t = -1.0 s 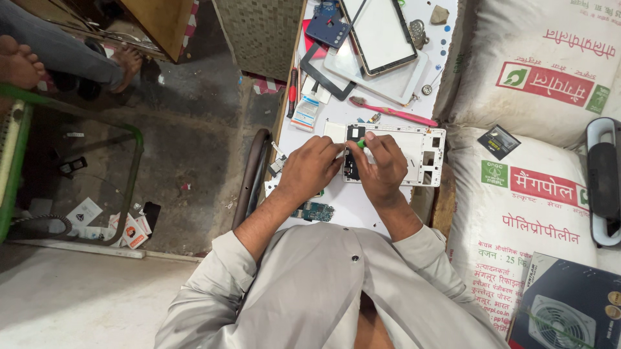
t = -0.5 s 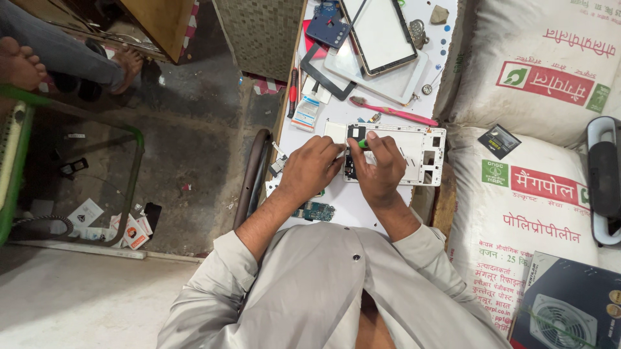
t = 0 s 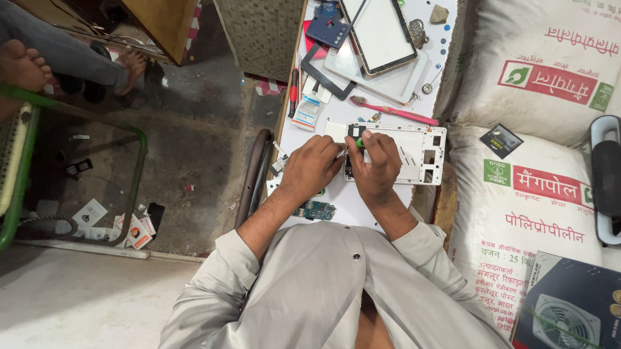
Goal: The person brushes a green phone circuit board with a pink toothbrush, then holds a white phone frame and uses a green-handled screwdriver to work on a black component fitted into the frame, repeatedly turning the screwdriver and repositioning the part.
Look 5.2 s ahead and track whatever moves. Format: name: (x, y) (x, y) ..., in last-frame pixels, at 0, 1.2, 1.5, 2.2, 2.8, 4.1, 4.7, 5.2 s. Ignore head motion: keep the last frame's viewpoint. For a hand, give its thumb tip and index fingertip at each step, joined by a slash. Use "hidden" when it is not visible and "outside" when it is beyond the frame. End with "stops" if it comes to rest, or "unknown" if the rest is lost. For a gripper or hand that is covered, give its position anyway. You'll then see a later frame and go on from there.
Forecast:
green-handled screwdriver: (360, 143) (352, 139) (352, 135) stops
left hand: (342, 161)/(340, 151) (339, 153)/(337, 142) (342, 149)/(333, 138) (346, 141)/(344, 124) (349, 140)/(341, 133) stops
right hand: (347, 138)/(366, 133) (350, 136)/(357, 130) (350, 138)/(356, 126) (348, 132)/(355, 121) (345, 130)/(359, 117) (345, 134)/(358, 116) stops

